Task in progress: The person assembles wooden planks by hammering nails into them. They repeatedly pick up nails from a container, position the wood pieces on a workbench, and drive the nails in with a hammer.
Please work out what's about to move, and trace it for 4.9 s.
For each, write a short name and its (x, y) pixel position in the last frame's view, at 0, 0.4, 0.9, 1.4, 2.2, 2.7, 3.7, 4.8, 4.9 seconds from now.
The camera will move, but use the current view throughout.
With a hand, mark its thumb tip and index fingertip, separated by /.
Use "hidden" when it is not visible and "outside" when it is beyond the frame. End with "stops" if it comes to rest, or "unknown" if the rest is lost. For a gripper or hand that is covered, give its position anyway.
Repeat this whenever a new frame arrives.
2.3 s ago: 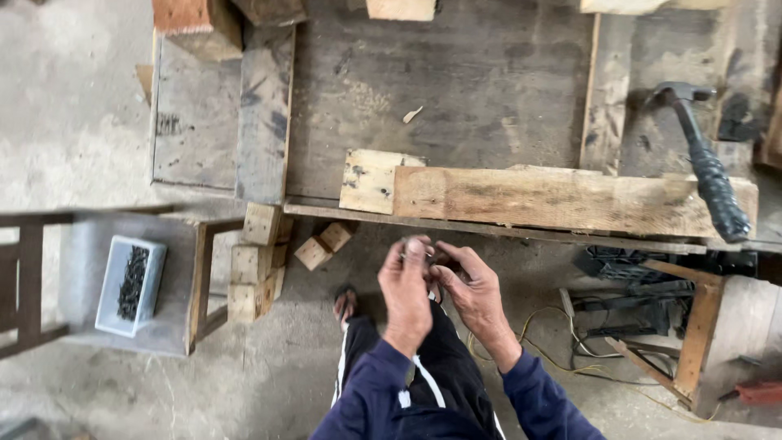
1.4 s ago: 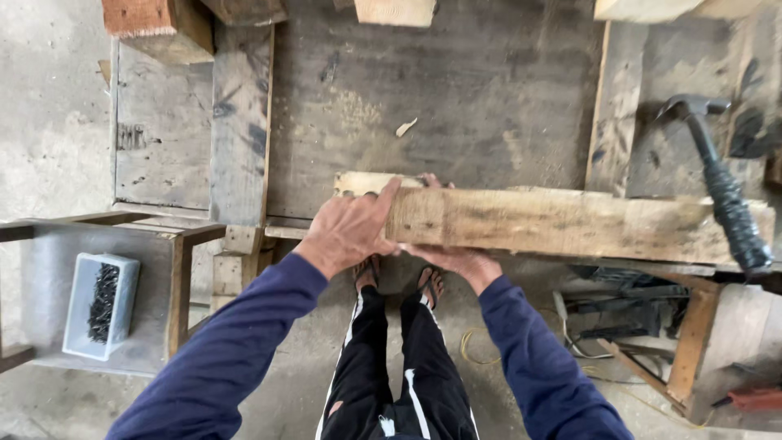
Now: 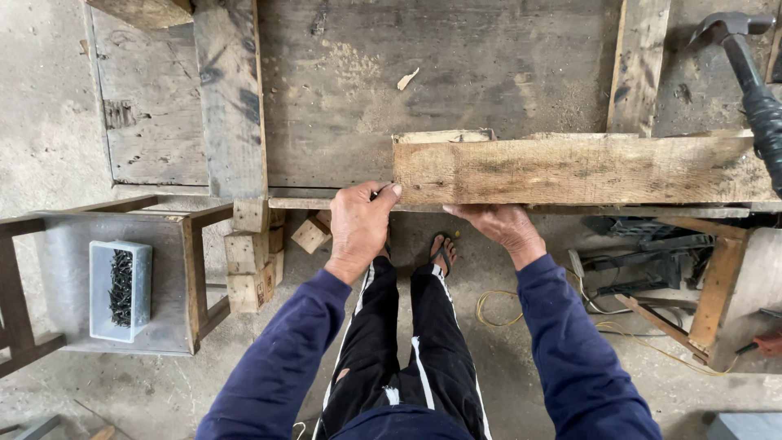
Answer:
claw hammer with black grip: (755, 95) (755, 95) (755, 95) (755, 95) (524, 262) (458, 271) (461, 269) (482, 258) (480, 261)
handful of dark nails: (376, 193) (380, 202) (376, 200) (373, 208) (376, 199) (372, 193) (392, 205) (401, 172) (403, 178)
left hand: (397, 188)/(390, 187) (401, 187)/(392, 183) (397, 186)/(390, 178) (392, 194)/(383, 191) (397, 195)/(389, 191) (391, 187)/(393, 186) (375, 180)/(387, 184) (419, 166)/(410, 164) (419, 171)/(411, 167)
right hand: (460, 209)/(439, 199) (461, 207)/(438, 197) (450, 207)/(450, 171) (636, 191)/(636, 182) (529, 299)/(526, 272) (452, 302)/(461, 291) (459, 299)/(462, 299) (478, 300)/(481, 294) (480, 297)/(483, 292)

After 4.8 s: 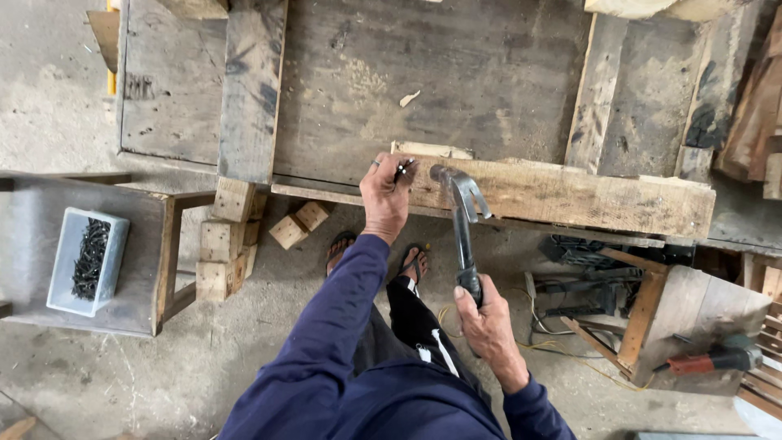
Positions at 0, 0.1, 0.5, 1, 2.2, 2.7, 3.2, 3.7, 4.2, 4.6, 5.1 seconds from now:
claw hammer with black grip: (464, 251) (463, 253) (465, 251) (460, 247) (461, 263) (455, 246) (456, 255) (451, 244) (474, 265) (495, 274) (494, 279)
handful of dark nails: (402, 171) (403, 176) (407, 181) (406, 183) hidden hidden hidden hidden (369, 164) (397, 182) (451, 172)
left hand: (418, 168)/(411, 165) (417, 172)/(412, 167) (417, 175)/(410, 172) (418, 180)/(415, 175) (375, 161)/(378, 176) (366, 169)/(372, 179) (363, 171)/(367, 180) (358, 175)/(354, 183) (371, 161)/(372, 165) (395, 153)/(394, 156) (473, 182)/(472, 176)
right hand: (457, 290)/(458, 287) (458, 288)/(460, 286) (458, 288)/(461, 286) (461, 286)/(464, 287) (465, 299)/(465, 304) (472, 271)/(475, 276) (471, 271)/(467, 276) (458, 271)/(462, 277) (469, 291)/(466, 300) (483, 300)/(474, 309) (473, 302)/(466, 309)

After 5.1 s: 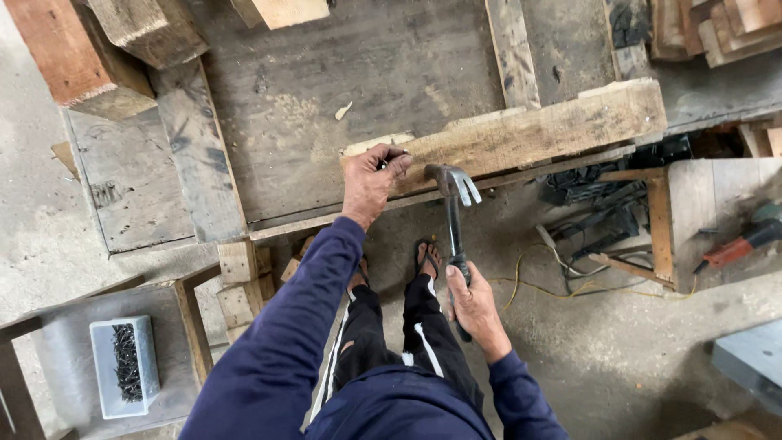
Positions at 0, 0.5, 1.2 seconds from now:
claw hammer with black grip: (456, 240) (447, 241) (574, 201)
handful of dark nails: (384, 163) (385, 167) (353, 141)
left hand: (406, 163)/(403, 158) (409, 173)/(409, 161) (356, 144)/(358, 141)
right hand: (450, 268)/(449, 277) (449, 273)/(452, 279) (527, 281)/(502, 267)

